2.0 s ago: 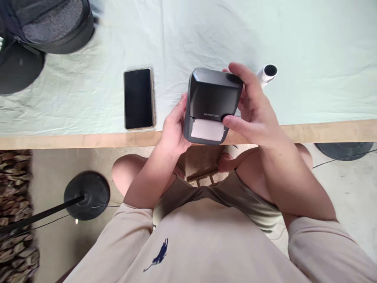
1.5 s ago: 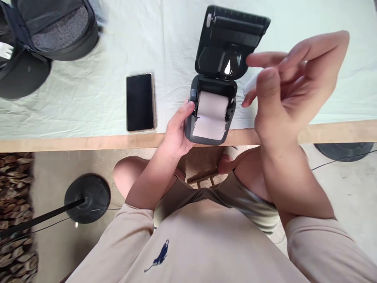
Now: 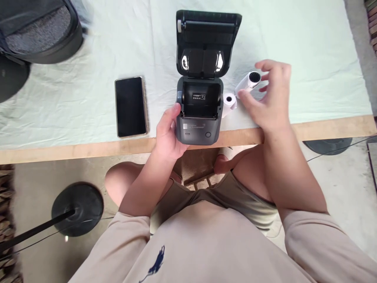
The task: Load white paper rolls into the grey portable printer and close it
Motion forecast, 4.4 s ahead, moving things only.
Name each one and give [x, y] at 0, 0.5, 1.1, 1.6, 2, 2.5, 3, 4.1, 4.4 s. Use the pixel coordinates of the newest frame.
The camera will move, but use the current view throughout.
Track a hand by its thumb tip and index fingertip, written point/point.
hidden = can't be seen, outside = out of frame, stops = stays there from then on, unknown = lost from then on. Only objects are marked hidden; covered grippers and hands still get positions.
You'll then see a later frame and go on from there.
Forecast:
grey portable printer: [201, 94] [202, 94] [207, 96] [203, 94] [206, 92] [199, 113] [201, 111] [208, 98] [199, 96]
white paper roll with wide core: [248, 83] [269, 78] [215, 95] [201, 112] [203, 112] [197, 136] [200, 130] [212, 105] [287, 63]
left hand: [172, 98]/[189, 100] [172, 98]/[188, 102] [190, 101]/[196, 102] [188, 102]/[193, 106] [203, 124]/[196, 104] [191, 111]/[195, 100] [174, 99]/[188, 103] [194, 105]/[198, 102] [178, 96]/[193, 102]
right hand: [240, 92]/[251, 68] [277, 73]/[262, 66] [217, 108]/[207, 82] [213, 122]/[207, 127] [234, 81]/[240, 39] [202, 111]/[190, 90] [216, 109]/[208, 84] [218, 109]/[214, 85] [269, 69]/[283, 50]

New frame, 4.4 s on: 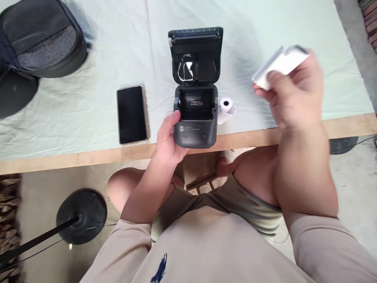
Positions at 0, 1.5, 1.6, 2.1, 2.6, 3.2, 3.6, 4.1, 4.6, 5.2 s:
grey portable printer: [196, 102] [200, 101] [201, 101] [201, 100] [197, 109] [200, 115] [201, 116] [200, 103] [204, 103] [190, 98]
white paper roll with narrow core: [226, 108] [224, 94] [211, 96] [201, 115] [198, 117] [201, 133] [200, 136] [199, 114] [225, 92] [224, 105]
white paper roll with wide core: [280, 67] hidden hidden [250, 87] stops
left hand: [176, 103]/[192, 108] [191, 108]/[194, 104] [191, 109]/[194, 104] [188, 106]/[194, 110] [200, 125]/[192, 109] [179, 101]/[193, 107] [179, 107]/[184, 112] [180, 105]/[191, 109] [189, 109]/[195, 106] [168, 105]/[183, 108]
right hand: [264, 74]/[276, 56] [217, 113]/[222, 69] [214, 112]/[215, 85] [206, 117]/[205, 123] [223, 79]/[222, 39] [203, 114]/[201, 91] [214, 126]/[203, 92] [219, 89]/[229, 94] [226, 109]/[227, 77] [218, 115]/[217, 96]

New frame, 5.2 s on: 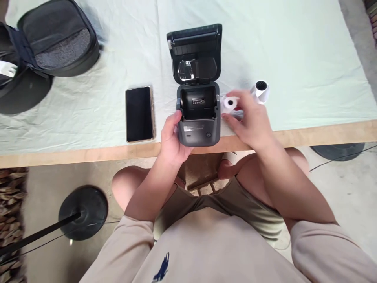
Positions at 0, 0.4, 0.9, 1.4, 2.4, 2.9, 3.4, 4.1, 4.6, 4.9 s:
grey portable printer: [197, 99] [196, 98] [200, 99] [208, 101] [206, 115] [203, 116] [205, 117] [211, 105] [212, 104] [208, 102]
white paper roll with wide core: [259, 91] [259, 91] [281, 75] [217, 98] [208, 133] [204, 137] [206, 138] [209, 117] [212, 117] [297, 67]
left hand: [176, 105]/[190, 108] [173, 105]/[187, 105] [182, 108]/[189, 110] [195, 109]/[198, 103] [205, 129]/[198, 111] [177, 104]/[194, 101] [176, 104]/[188, 105] [182, 105]/[196, 109] [187, 109]/[199, 106] [180, 107]/[196, 108]
right hand: [223, 116]/[223, 97] [247, 92]/[265, 74] [266, 84]/[293, 61] [222, 108]/[207, 88] [231, 100]/[224, 79] [211, 119]/[204, 102] [216, 124]/[207, 100] [227, 101]/[231, 99] [221, 122]/[209, 103] [273, 82]/[289, 55]

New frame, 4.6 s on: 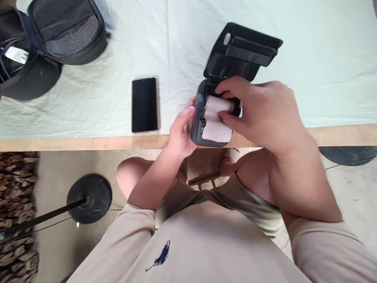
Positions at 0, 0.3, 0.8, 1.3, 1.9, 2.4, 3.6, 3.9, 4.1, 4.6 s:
grey portable printer: [219, 96] [216, 94] [211, 94] [209, 93] [212, 93] [216, 96] [214, 109] stops
white paper roll with narrow core: [238, 98] [238, 98] [238, 98] [238, 96] [265, 71] [224, 95] [214, 127] [213, 130] stops
white paper roll with wide core: [219, 109] [317, 52] [261, 82] [264, 80] stops
left hand: [193, 100]/[206, 98] [186, 98]/[202, 100] [177, 97]/[196, 101] [178, 96]/[198, 98] [188, 98]/[199, 100] [212, 109]/[206, 94] [213, 120]/[205, 98] [200, 102]/[207, 97] [182, 89]/[205, 97] [187, 99]/[196, 106]
right hand: [227, 115]/[216, 95] [287, 73]/[309, 43] [257, 97]/[266, 72] [229, 106]/[227, 86] [242, 101]/[252, 57] [233, 107]/[217, 96] [249, 87]/[250, 57] [217, 109]/[224, 85] [215, 112]/[224, 87] [227, 112]/[218, 84]

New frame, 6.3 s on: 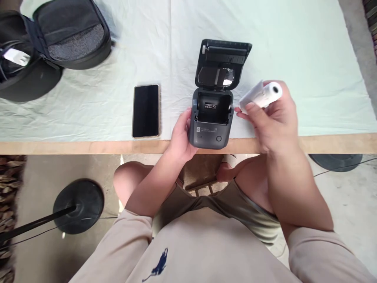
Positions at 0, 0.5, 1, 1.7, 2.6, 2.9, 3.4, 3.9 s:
grey portable printer: [214, 104] [209, 102] [209, 102] [212, 104] [211, 112] [212, 112] [213, 117] [213, 120]
white paper roll with narrow core: [261, 96] [236, 108] stops
white paper roll with wide core: [262, 94] [262, 94] [276, 83] [287, 80] [211, 122] [212, 125] [212, 137] [211, 141]
left hand: [192, 104]/[203, 109] [186, 105]/[199, 105] [187, 105]/[196, 108] [190, 102]/[203, 107] [203, 110]/[205, 111] [211, 124]/[205, 110] [206, 128]/[199, 110] [188, 109]/[199, 114]
right hand: [243, 104]/[256, 89] [253, 103]/[259, 85] [266, 91]/[289, 56] [269, 93]/[301, 57] [209, 127]/[208, 133] [207, 135]/[208, 135] [244, 101]/[241, 90] [216, 122]/[211, 100]

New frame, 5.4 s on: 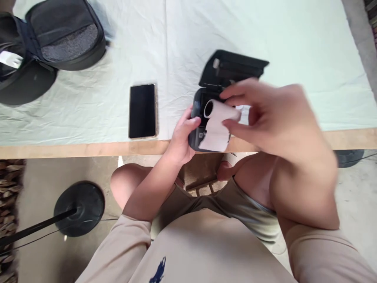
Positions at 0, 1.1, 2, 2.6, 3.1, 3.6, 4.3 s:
grey portable printer: [216, 107] [205, 97] [209, 100] [213, 103] [215, 106] [212, 115] [213, 117]
white paper roll with narrow core: [244, 112] [230, 108] [266, 87] [214, 110] [213, 119] [212, 133] [213, 135]
white paper roll with wide core: [221, 113] [262, 94] stops
left hand: [202, 110]/[206, 106] [182, 102]/[195, 109] [192, 106]/[198, 108] [200, 109]/[204, 105] [212, 122]/[205, 108] [210, 124]/[205, 106] [189, 110]/[193, 114]
right hand: [229, 122]/[217, 99] [225, 112]/[216, 95] [247, 100]/[272, 51] [221, 109]/[217, 115] [243, 96]/[247, 77] [213, 113]/[216, 87] [221, 129]/[221, 84]

